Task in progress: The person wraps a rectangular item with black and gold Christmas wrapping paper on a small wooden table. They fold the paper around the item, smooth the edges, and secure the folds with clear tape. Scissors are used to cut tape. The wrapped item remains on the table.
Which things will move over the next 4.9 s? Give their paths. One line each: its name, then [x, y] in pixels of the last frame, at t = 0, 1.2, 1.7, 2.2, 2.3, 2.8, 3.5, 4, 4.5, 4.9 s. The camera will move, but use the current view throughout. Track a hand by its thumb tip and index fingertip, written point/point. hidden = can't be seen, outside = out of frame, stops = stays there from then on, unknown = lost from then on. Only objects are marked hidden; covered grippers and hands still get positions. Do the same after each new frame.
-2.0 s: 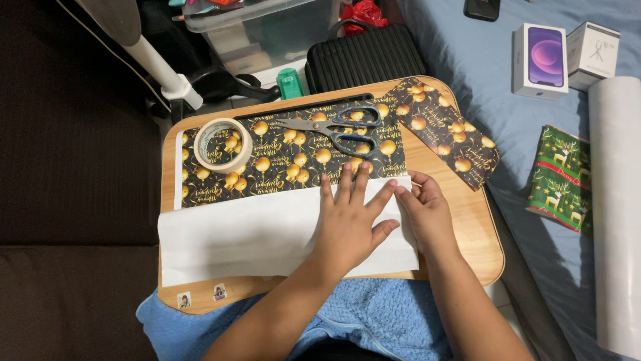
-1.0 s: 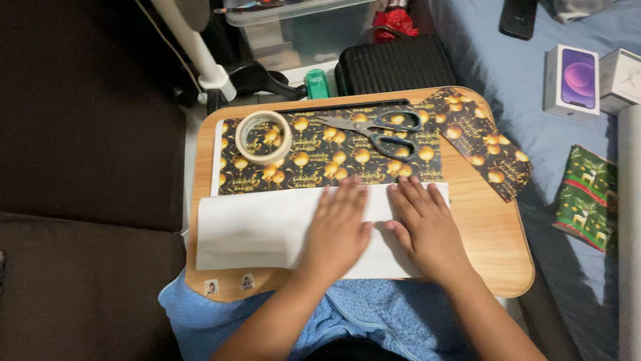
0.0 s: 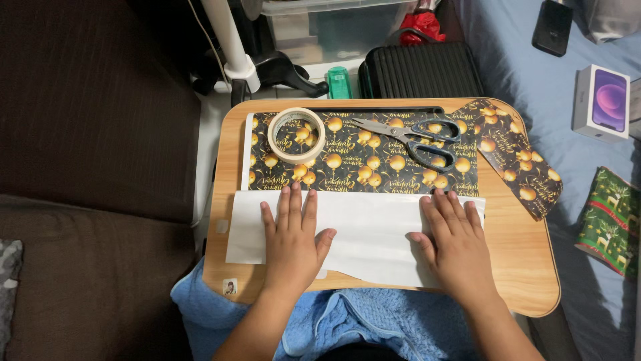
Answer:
roll of tape: [296, 135] [296, 135] [296, 135] [296, 135] [296, 135] [296, 135] [296, 135] [394, 214] [395, 268] [389, 229]
left hand: [333, 230]/[311, 192] [354, 229]/[349, 192] [312, 220]/[300, 188] [327, 224]/[318, 193] [307, 221]/[297, 192] [302, 217]/[292, 179] [312, 204]/[297, 183] [384, 256]/[374, 245] [382, 297]/[397, 289] [377, 223]/[375, 221]
right hand: [413, 234]/[428, 199] [351, 229]/[356, 192] [437, 221]/[445, 191] [389, 226]/[386, 197] [407, 224]/[406, 191] [396, 220]/[403, 189] [416, 219]/[426, 191] [404, 251]/[397, 227] [395, 286]/[386, 274] [389, 259]/[383, 246]

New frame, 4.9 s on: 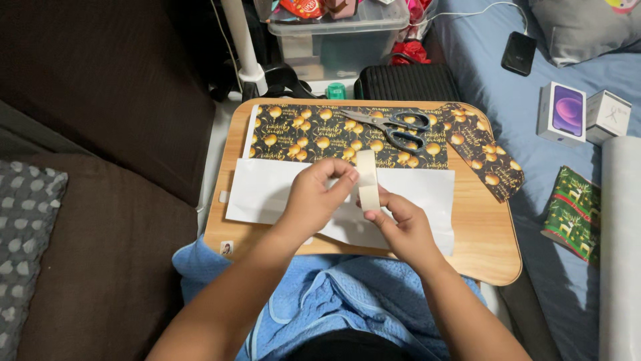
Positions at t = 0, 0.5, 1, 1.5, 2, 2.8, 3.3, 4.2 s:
roll of tape: [367, 183] [324, 174] [328, 165] [333, 170] [331, 168] [284, 117] [294, 119] [294, 119]
scissors with dark handles: [389, 125] [382, 130] [384, 129] [377, 151] [375, 151] [397, 127] [394, 121] [394, 121]
small piece of tape: hidden hidden hidden hidden [338, 143] [348, 123] [367, 158] [366, 171]
left hand: [357, 178]/[356, 177] [323, 142]/[323, 145] [320, 134]/[323, 140] [334, 140]/[335, 144] [332, 138]/[334, 143] [341, 120]/[328, 123] [362, 157]/[351, 146] [351, 185]/[348, 153]
right hand: [368, 213]/[363, 203] [409, 133]/[398, 121] [405, 151]/[404, 124] [387, 173]/[393, 136] [388, 170]/[392, 141] [418, 141]/[417, 119] [379, 144]/[371, 157] [370, 171]/[374, 171]

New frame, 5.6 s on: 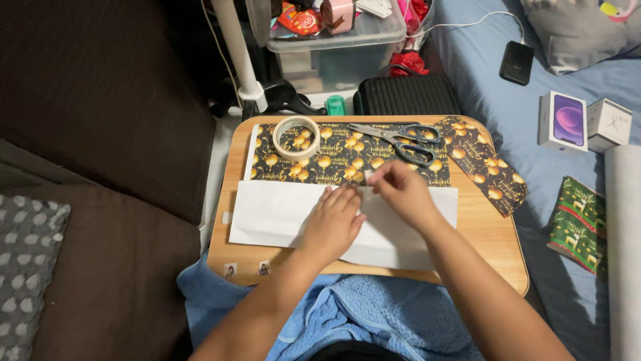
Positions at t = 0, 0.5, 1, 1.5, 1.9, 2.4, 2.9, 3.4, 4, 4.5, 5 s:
small piece of tape: [368, 178] [359, 181] [358, 181] [355, 186] [355, 185] [354, 186] [354, 185] [355, 185] [354, 184] [349, 186] [353, 189]
left hand: [362, 217]/[358, 192] [352, 214]/[343, 185] [366, 219]/[351, 189] [369, 224]/[354, 192] [370, 225]/[354, 189] [371, 225]/[354, 187] [371, 225]/[354, 187] [371, 224]/[355, 186] [372, 225]/[354, 189] [371, 224]/[355, 188] [370, 220]/[351, 184]
right hand: [376, 180]/[375, 177] [364, 189]/[365, 183] [365, 180]/[366, 181] [360, 184]/[364, 180] [359, 185]/[362, 180] [361, 187]/[362, 185] [360, 184]/[362, 183] [359, 184]/[363, 181] [357, 184]/[357, 177] [348, 191]/[363, 176] [360, 194]/[373, 179]

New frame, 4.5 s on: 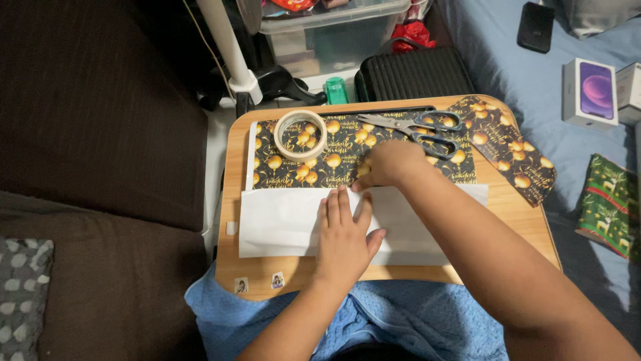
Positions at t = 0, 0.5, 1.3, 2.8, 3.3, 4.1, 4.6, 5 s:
black and gold wrapping paper sheet: [363, 194] [363, 196] [355, 203] [359, 183] [360, 182] [362, 183] [362, 179] [361, 184]
left hand: [385, 231]/[365, 192] [382, 226]/[361, 188] [357, 234]/[343, 201] [246, 180]/[247, 175] stops
right hand: [356, 194]/[371, 175] [369, 195]/[381, 177] [378, 201]/[376, 190] [474, 185]/[476, 182] [471, 166]/[478, 166] [393, 233]/[380, 208] [481, 206]/[487, 187] [388, 215]/[366, 192]

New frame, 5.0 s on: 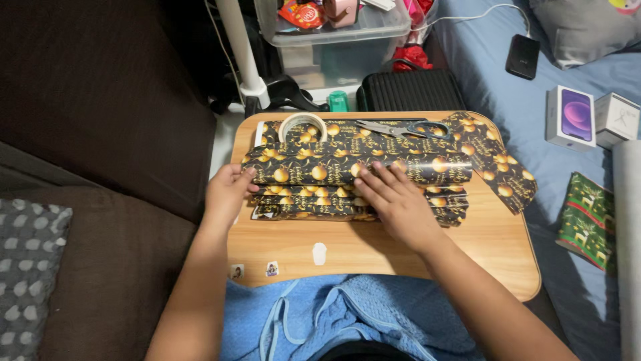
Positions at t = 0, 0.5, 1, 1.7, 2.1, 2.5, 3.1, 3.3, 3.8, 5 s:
left hand: [253, 169]/[251, 170] [252, 151]/[252, 151] [254, 147]/[250, 143] [337, 179]/[343, 151] [342, 183]/[350, 155] [345, 184]/[354, 158] [338, 128]/[335, 110] [340, 130]/[338, 129] [344, 135]/[339, 132] [345, 131]/[339, 128]
right hand: [381, 203]/[361, 181] [370, 194]/[363, 164] [367, 192]/[363, 159] [375, 188]/[364, 160] [378, 192]/[365, 162] [368, 195]/[362, 159] [384, 154]/[382, 129] [378, 165]/[372, 141] [373, 189]/[363, 163] [371, 213]/[358, 169]

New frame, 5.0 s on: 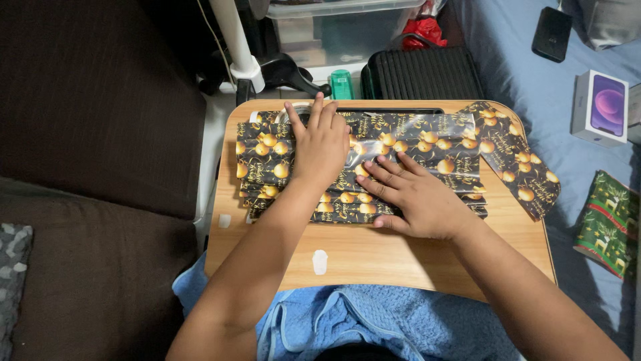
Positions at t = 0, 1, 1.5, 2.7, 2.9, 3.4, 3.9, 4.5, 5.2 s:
left hand: [346, 128]/[339, 125] [343, 197]/[345, 162] [347, 208]/[345, 166] unknown
right hand: [373, 225]/[359, 176] [383, 212]/[374, 170] [401, 206]/[409, 172] [367, 223]/[372, 185] [367, 224]/[372, 185] [368, 224]/[372, 186] [370, 225]/[370, 185] [358, 216]/[370, 170] [360, 217]/[371, 171]

